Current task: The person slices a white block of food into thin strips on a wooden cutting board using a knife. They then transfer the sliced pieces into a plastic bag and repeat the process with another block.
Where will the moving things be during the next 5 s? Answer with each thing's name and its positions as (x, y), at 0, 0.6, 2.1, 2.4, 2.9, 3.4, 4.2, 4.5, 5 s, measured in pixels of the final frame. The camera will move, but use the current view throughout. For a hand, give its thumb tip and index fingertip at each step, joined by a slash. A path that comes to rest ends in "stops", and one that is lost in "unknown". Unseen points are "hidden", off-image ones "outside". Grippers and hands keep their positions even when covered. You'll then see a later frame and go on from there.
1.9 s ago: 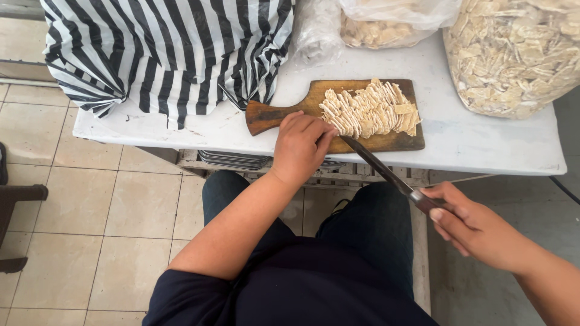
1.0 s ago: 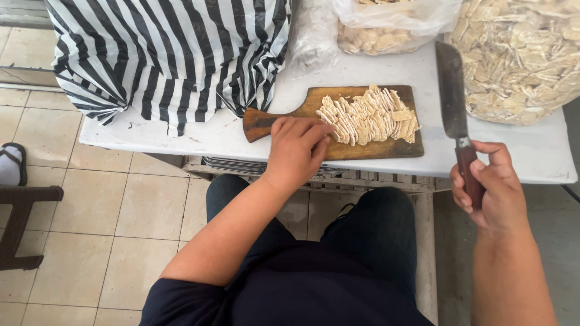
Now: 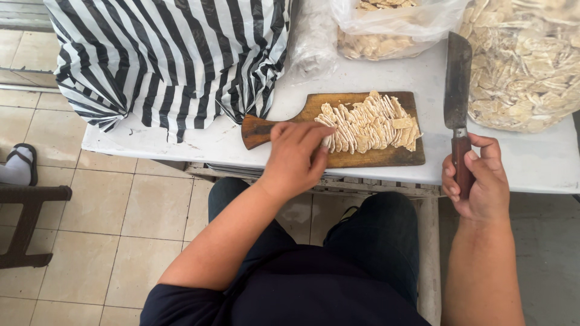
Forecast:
knife with wooden handle: (459, 113) (457, 116) (515, 97) (458, 33) (419, 0) outside outside outside outside
wooden cutting board: (347, 130) (350, 134) outside outside outside outside outside outside (361, 114)
pile of thin tempeh slices: (368, 124) (368, 126) outside outside outside outside outside stops
left hand: (324, 149)/(332, 130) (290, 151)/(283, 125) (331, 22)/outside (336, 5)/outside outside outside outside outside (300, 122)/(291, 100)
right hand: (471, 153)/(471, 138) (470, 153)/(471, 138) (529, 151)/(531, 126) (493, 75)/(479, 59) (454, 22)/(440, 15) (459, 8)/(450, 8) (452, 18)/(441, 19) (458, 14)/(450, 17) (490, 26)/(479, 15)

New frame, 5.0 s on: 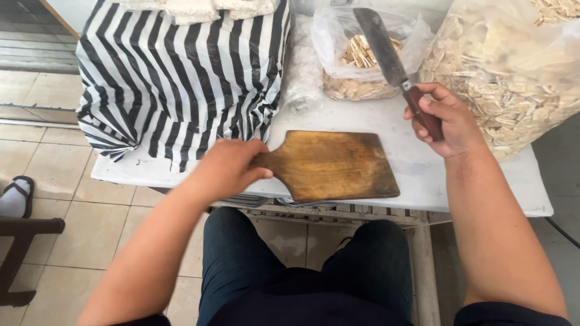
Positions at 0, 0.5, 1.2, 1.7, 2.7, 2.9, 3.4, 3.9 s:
knife with wooden handle: (399, 75) (402, 70) (419, 61) stops
pile of thin tempeh slices: (362, 52) (362, 52) (362, 52) (391, 41) (391, 50) (390, 49) (390, 48) (357, 51)
left hand: (271, 172)/(264, 154) (287, 166)/(284, 139) (331, 15)/outside (378, 74)/(383, 62) (378, 69)/(388, 50) (370, 64)/(379, 47) (375, 55)/(373, 49) (337, 24)/(339, 20)
right hand: (425, 99)/(418, 90) (423, 108)/(418, 90) (413, 111)/(410, 99) stops

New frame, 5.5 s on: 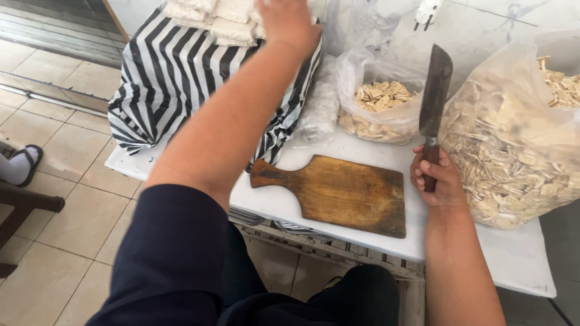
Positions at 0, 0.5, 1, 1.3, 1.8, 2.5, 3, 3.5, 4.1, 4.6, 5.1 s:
knife with wooden handle: (431, 119) (412, 131) (406, 158) (407, 181) (399, 186) (367, 211) (366, 213) (367, 212) (359, 193) (348, 166) (356, 190)
white tempeh block: hidden (302, 16) (305, 32) (341, 175) (352, 182) (351, 181) (351, 181) (350, 178) stops
clear plastic wrapper: hidden hidden hidden (367, 175) (375, 185) (376, 183) (376, 183) (374, 180) (374, 178) (366, 166) (372, 176)
right hand: (424, 164)/(419, 151) (409, 170)/(406, 158) (401, 205)/(405, 191) (392, 225)/(399, 213) (387, 229)/(395, 218) (374, 255)/(378, 222) (373, 257)/(375, 225) (373, 254)/(375, 222) (364, 229)/(368, 205) (353, 194)/(355, 171) (360, 225)/(365, 201)

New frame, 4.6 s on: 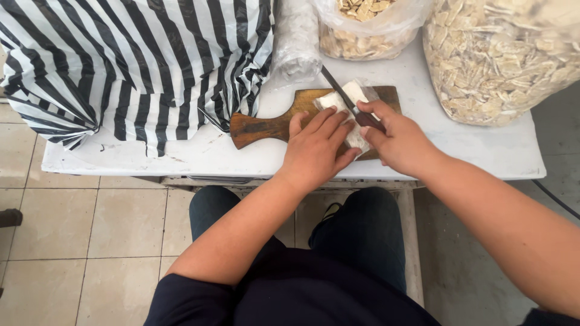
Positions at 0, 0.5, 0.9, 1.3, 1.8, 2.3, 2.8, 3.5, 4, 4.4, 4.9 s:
knife with wooden handle: (350, 103) (367, 128) (369, 131) (366, 129) (372, 137) (366, 136) (397, 176) (419, 100) (421, 47) (423, 62) (436, 67)
white tempeh block: (352, 116) (354, 115) (355, 119) (355, 117) (356, 117) (354, 118) (356, 117) (363, 116) (368, 108) (364, 116) (377, 114)
clear plastic wrapper: (372, 98) (382, 108) (382, 111) (383, 110) (383, 110) (382, 111) (385, 111) (390, 113) (389, 105) (383, 106) (394, 104)
left hand: (356, 151)/(350, 124) (356, 151)/(349, 123) (356, 152)/(350, 123) (356, 151)/(351, 123) (356, 149)/(350, 124) (356, 151)/(349, 125) (354, 149)/(346, 123) (356, 145)/(329, 115) (361, 143)/(336, 97) (366, 105)/(359, 92) (363, 114)/(364, 102)
right hand: (363, 132)/(358, 106) (381, 163)/(377, 136) (385, 164)/(379, 138) (381, 164)/(374, 137) (388, 174)/(381, 145) (384, 173)/(377, 144) (418, 215)/(406, 184) (416, 153)/(424, 143) (373, 115)/(392, 99) (377, 119)/(393, 107) (385, 115)/(402, 104)

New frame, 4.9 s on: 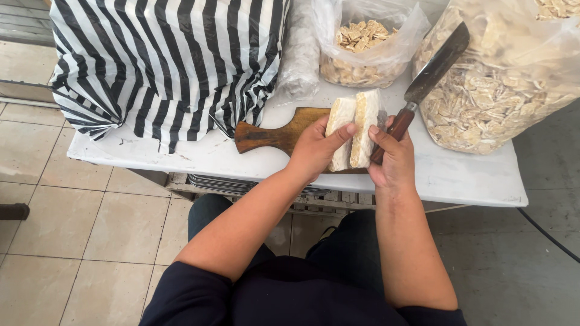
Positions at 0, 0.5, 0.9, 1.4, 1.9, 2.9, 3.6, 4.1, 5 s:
knife with wooden handle: (417, 91) (419, 93) (455, 96) (455, 95) (431, 82) (452, 87) (447, 113) stops
white tempeh block: (365, 129) (367, 131) (389, 127) (388, 132) (354, 121) (336, 129) (369, 128) (356, 140) (363, 135)
white tempeh half block: (340, 133) (326, 125) (312, 119) (324, 122) (326, 118) (326, 118) (326, 118) (332, 120) (350, 121)
clear plastic wrapper: (381, 120) (351, 125) (361, 122) (361, 127) (353, 146) (369, 141) (373, 202) (371, 201) (370, 198)
left hand: (351, 127)/(355, 118) (326, 113)/(329, 105) (299, 104)/(304, 99) (345, 114)/(329, 92) (366, 132)/(365, 115) (355, 127)/(337, 100) (377, 138)/(374, 98) (340, 134)/(339, 111) (376, 147)/(365, 104)
right hand: (372, 130)/(388, 122) (375, 133)/(390, 126) (393, 131)/(414, 128) (390, 136)/(413, 131) (376, 136)/(393, 125) (394, 132)/(413, 125) (396, 167)/(410, 157) stops

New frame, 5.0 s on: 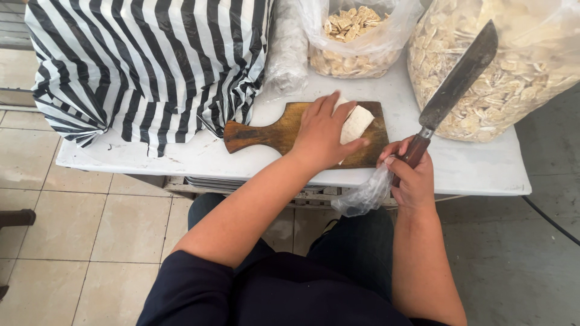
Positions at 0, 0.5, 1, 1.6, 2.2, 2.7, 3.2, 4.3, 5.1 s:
knife with wooden handle: (439, 107) (439, 90) (404, 96) (440, 105) (437, 106) (370, 46) (360, 29) (399, 82) (381, 147)
white tempeh block: (353, 131) (346, 140) (346, 140) (346, 140) (346, 140) (346, 140) (346, 140) (346, 140) (333, 146)
white tempeh half block: (335, 118) (326, 128) stops
clear plastic wrapper: (364, 194) (351, 146) (341, 131) (282, 88) hidden hidden hidden hidden hidden
clear bag of crumpled plastic wrappers: (286, 54) (286, 54) (286, 54) (293, 55) (295, 41) (310, 67) (302, 60) (293, 38) (287, 66)
left hand: (368, 142)/(354, 98) (339, 143)/(340, 130) (326, 141)/(343, 119) (277, 97)/(291, 89) (295, 68)/(309, 54) (305, 75)/(302, 59) (297, 52)/(300, 52) (301, 79)/(309, 63) (316, 169)/(323, 114)
right hand: (389, 162)/(403, 152) (371, 134)/(391, 127) (359, 149)/(372, 141) (388, 148)/(401, 142) (385, 149)/(398, 143) (331, 109)/(347, 94) (320, 92)/(337, 80) (369, 138)/(382, 130) (389, 187)/(391, 163)

